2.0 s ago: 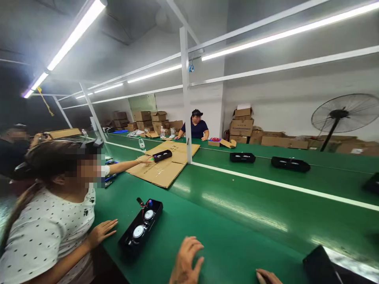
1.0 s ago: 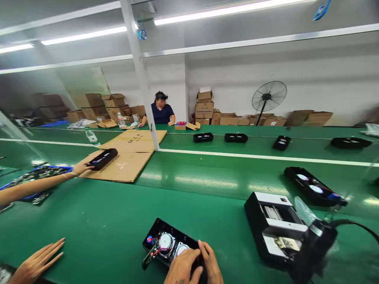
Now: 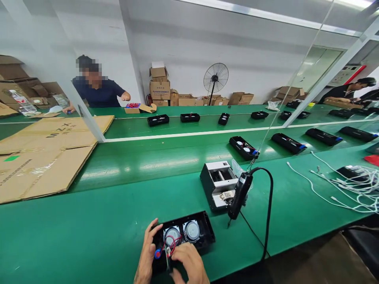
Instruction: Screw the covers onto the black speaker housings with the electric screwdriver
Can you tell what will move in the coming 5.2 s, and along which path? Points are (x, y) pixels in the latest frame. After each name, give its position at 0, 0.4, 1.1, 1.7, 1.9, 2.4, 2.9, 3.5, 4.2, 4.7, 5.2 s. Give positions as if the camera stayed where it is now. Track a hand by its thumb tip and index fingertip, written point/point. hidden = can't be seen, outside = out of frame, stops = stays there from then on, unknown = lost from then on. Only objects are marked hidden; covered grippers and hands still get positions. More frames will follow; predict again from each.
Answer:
black speaker housing: (181, 240) (179, 241) (182, 238) (184, 235) (183, 226) (178, 222) (179, 222) (178, 220) (177, 220) (179, 221) (179, 223)
left hand: (151, 244)/(161, 227) (163, 244)/(162, 237) (166, 257)/(171, 245) (177, 257)/(176, 247) (171, 252)/(173, 242) (171, 234)/(165, 228) (171, 233)/(164, 225) (172, 230)/(165, 226) (171, 231)/(167, 224) (170, 231)/(163, 221) (170, 233)/(164, 224)
right hand: (173, 267)/(170, 261) (193, 236)/(185, 234) (180, 250)/(172, 253) (180, 261)/(174, 256) (179, 243)/(171, 238) (174, 235)/(171, 218) (172, 233)/(170, 219) (170, 232)/(169, 218) (173, 229)/(172, 218) (175, 209)/(170, 214) (175, 212)/(171, 217)

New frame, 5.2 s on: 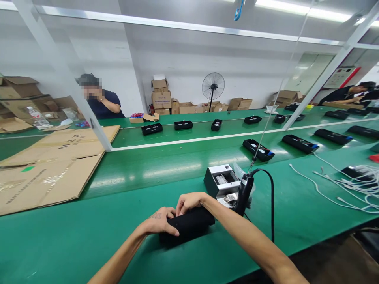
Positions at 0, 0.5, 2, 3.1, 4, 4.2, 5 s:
black speaker housing: (186, 226) (186, 225) (194, 233) (193, 234) (195, 233) (188, 236) (185, 237)
black electric screwdriver: (244, 196) (244, 196) (278, 199) (213, 233) (244, 220) (251, 217) (270, 197)
left hand: (178, 236)/(171, 227) (179, 235)/(172, 230) (189, 250)/(184, 253) (195, 250)/(194, 247) (189, 244)/(194, 238) (187, 256)/(179, 257) (194, 250)/(194, 243)
right hand: (181, 216)/(178, 220) (178, 238)/(177, 224) (253, 189)/(259, 193) (190, 235)/(193, 228) unknown

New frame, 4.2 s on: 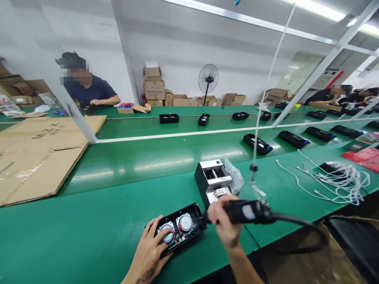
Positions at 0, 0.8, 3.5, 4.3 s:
black speaker housing: (176, 230) (174, 231) (174, 231) (159, 200)
black electric screwdriver: (238, 212) (256, 191) hidden (242, 188)
left hand: (174, 249)/(166, 251) (181, 244)/(181, 237) (161, 238)/(170, 235) (152, 220)/(151, 223)
right hand: (215, 203)/(218, 200) (237, 183)/(245, 182) unknown

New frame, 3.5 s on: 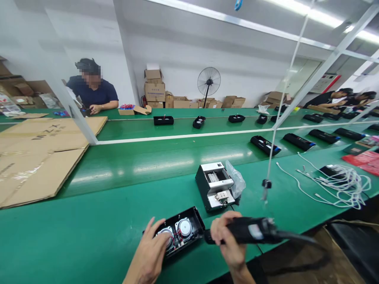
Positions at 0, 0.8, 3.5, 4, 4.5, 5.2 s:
black speaker housing: (175, 235) (168, 205) (183, 159) stops
left hand: (162, 242)/(171, 240) (153, 223)/(151, 226) unknown

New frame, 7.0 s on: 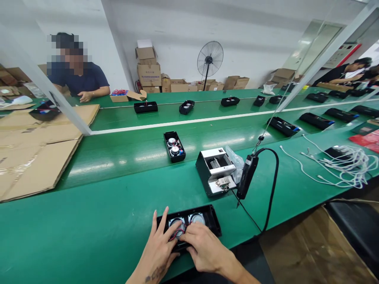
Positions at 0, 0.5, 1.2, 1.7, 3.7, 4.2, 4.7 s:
black speaker housing: (188, 230) (183, 215) (184, 212) (186, 215) (189, 220) (191, 220) (185, 220)
left hand: (174, 248)/(181, 237) (177, 224)/(167, 219) (178, 225)/(166, 215) (175, 232)/(170, 222) (189, 235)/(189, 230) (186, 232)/(192, 225) (183, 234)/(183, 235)
right hand: (188, 249)/(178, 244) (182, 223)/(174, 212) (178, 224)/(175, 213) (180, 223)/(175, 207) unknown

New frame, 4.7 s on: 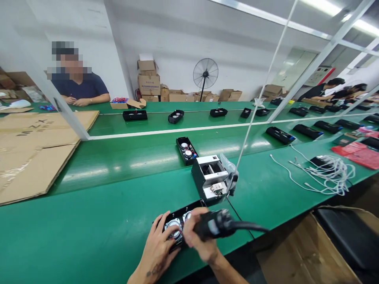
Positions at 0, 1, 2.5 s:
black speaker housing: (181, 226) (172, 224) (170, 225)
black electric screwdriver: hidden (256, 183) (216, 215)
left hand: (178, 240)/(178, 241) (183, 239)/(178, 228) (180, 233)/(181, 229)

